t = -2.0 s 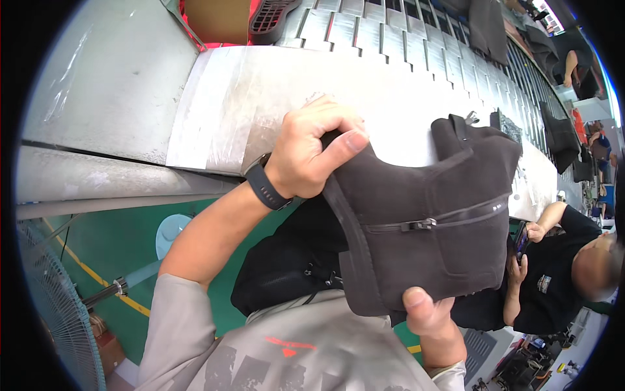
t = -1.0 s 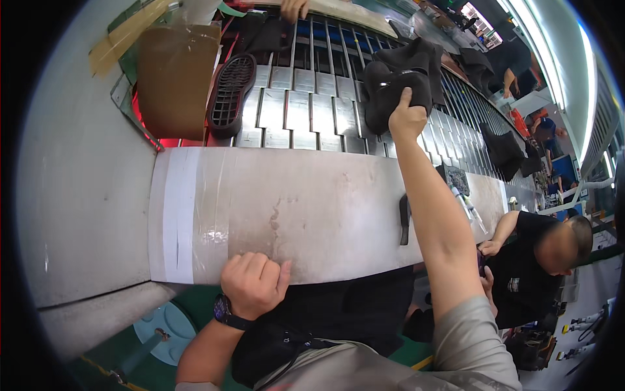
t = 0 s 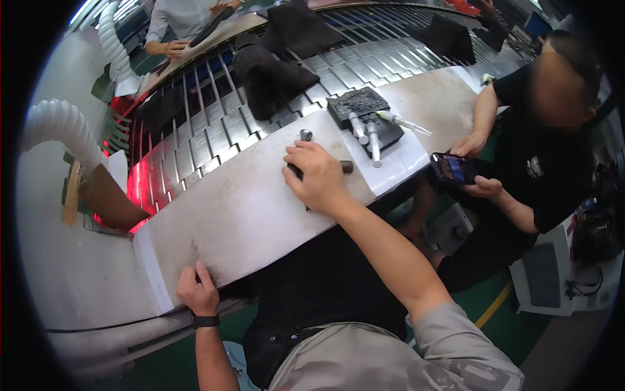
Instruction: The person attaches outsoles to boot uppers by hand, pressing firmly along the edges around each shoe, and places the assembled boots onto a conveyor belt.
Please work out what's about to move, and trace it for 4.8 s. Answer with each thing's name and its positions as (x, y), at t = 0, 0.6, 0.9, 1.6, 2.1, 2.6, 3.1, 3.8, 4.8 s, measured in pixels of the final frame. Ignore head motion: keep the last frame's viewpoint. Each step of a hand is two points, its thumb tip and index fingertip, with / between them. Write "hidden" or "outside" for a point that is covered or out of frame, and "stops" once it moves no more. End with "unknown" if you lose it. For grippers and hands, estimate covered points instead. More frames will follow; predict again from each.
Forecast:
left hand: (200, 258)/(200, 274) (209, 260)/(207, 275) (209, 258)/(207, 272) (212, 257)/(209, 272) (209, 259)/(207, 273) (208, 259)/(205, 270) (101, 117)/(69, 139) (83, 138)/(64, 146) (212, 264)/(210, 282)

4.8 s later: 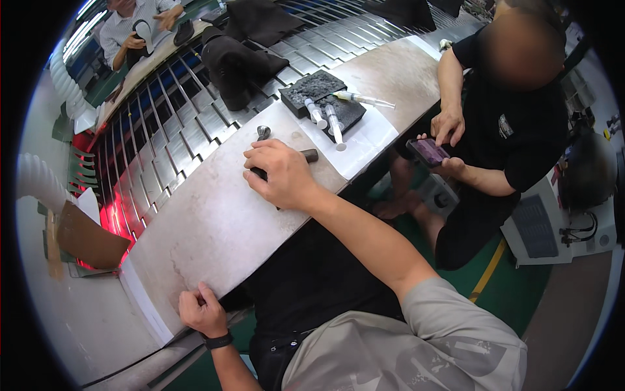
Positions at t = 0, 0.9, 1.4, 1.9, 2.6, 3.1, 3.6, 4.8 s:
black rubber outsole: hidden hidden hidden hidden hidden (149, 166) (189, 234) (189, 236)
long white glue syringe: (334, 126) (334, 126) (334, 126) (334, 126) (334, 126) (334, 126) (334, 126) (349, 121)
left hand: (199, 281)/(202, 299) (210, 274)/(211, 291) (206, 276)/(208, 294) (123, 181)/(116, 187) (110, 222)/(100, 227) (150, 191)/(132, 172) (184, 264)/(169, 248) (186, 284)/(179, 275)
right hand: (248, 172)/(250, 164) (260, 165)/(256, 157) (258, 166)/(254, 158) (261, 181)/(253, 169) (253, 208)/(251, 192) (245, 196)/(241, 184) (243, 185)/(242, 180) (352, 118)/(349, 107)

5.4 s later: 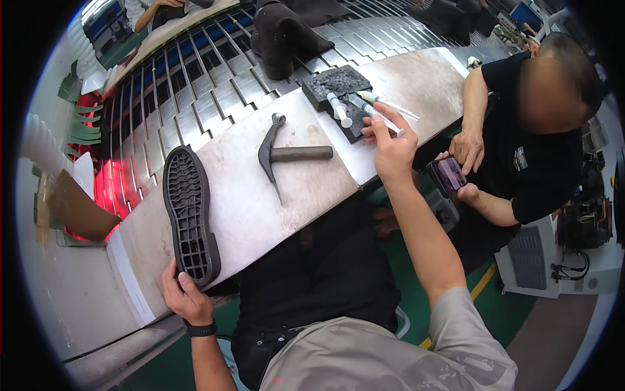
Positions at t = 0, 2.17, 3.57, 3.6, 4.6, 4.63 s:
black rubber outsole: (190, 215) (190, 220) (203, 209) stops
dark suede zippered boot upper: hidden hidden (111, 131) (109, 131) (162, 22) (159, 11)
long white glue syringe: (384, 119) (362, 116) (380, 116) stops
left hand: (179, 271)/(173, 257) (193, 283)/(172, 259) (113, 109)/(102, 121) (111, 115)/(100, 125) (104, 63)/(70, 61) (108, 53)/(72, 54)
right hand: (374, 114)/(375, 102) (367, 124)/(364, 109) (283, 184)/(277, 162) (282, 183)/(276, 162) (277, 296)/(278, 290) (278, 293)/(278, 287)

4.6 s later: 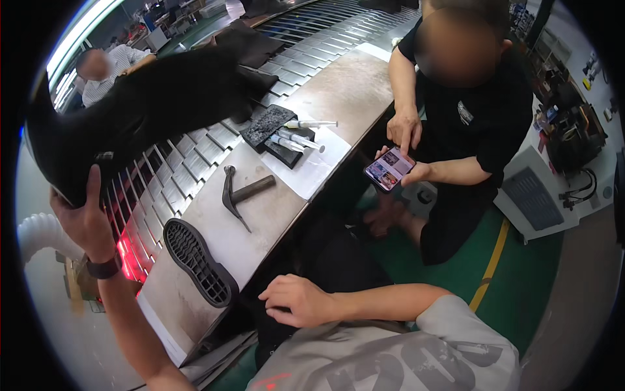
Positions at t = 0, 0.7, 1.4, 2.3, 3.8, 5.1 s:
black rubber outsole: (199, 262) (199, 262) (199, 262) (199, 262) (249, 301) (243, 302)
dark suede zippered boot upper: (117, 122) (371, 232) (417, 259) (282, 341) (341, 261) (302, 333)
left hand: (95, 164)/(66, 167) (334, 249)/(325, 238) (383, 267)/(400, 253) (292, 380)/(254, 334) (179, 289)/(213, 265) (263, 362)/(219, 278)
right hand: (273, 309)/(271, 304) (315, 270)/(313, 260) (320, 274)/(315, 257) (271, 340)/(245, 340) (323, 271)/(318, 283) (309, 289)/(292, 315)

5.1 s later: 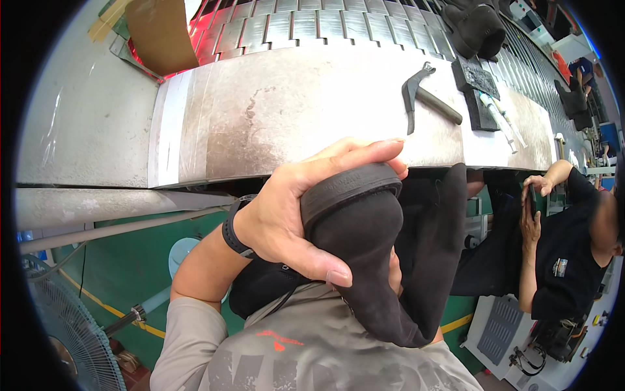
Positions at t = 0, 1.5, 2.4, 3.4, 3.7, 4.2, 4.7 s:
black rubber outsole: (347, 186) (355, 164) (359, 133) (364, 203) (364, 199) (350, 206) (347, 215)
dark suede zippered boot upper: (376, 274) (378, 258) (381, 256) (410, 253) (409, 247) (404, 246) (400, 246)
left hand: (341, 291)/(394, 138) (362, 187)/(369, 143) (365, 200)/(379, 124) (409, 183)/(411, 146) (410, 201)/(404, 140) (385, 81)/(416, 101) (366, 83)/(414, 121)
right hand: (390, 228)/(338, 236) (379, 226)/(333, 233) (369, 224)/(327, 246) (373, 250)/(349, 263) (369, 249)/(349, 259) (385, 243)/(347, 268) (376, 242)/(342, 276)

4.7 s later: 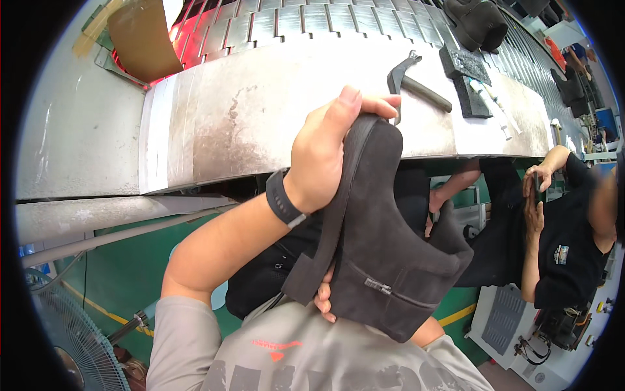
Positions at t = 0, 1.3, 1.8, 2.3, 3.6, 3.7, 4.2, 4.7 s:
black rubber outsole: (330, 215) (370, 14) (370, 13) (343, 17) (325, 18) (328, 17) (323, 10) (327, 14)
dark suede zippered boot upper: (386, 244) (322, 38) (324, 35) (305, 74) (288, 84) (289, 84) (285, 88) (297, 37)
left hand: (338, 79)/(394, 114) (349, 69)/outside (351, 68)/outside (335, 51)/outside (322, 47)/outside (323, 47)/outside (319, 48)/outside (325, 64)/outside
right hand: (366, 240)/(330, 276) outside outside outside (313, 24)/(329, 6) (315, 22)/(329, 6) (306, 23)/(335, 16) outside

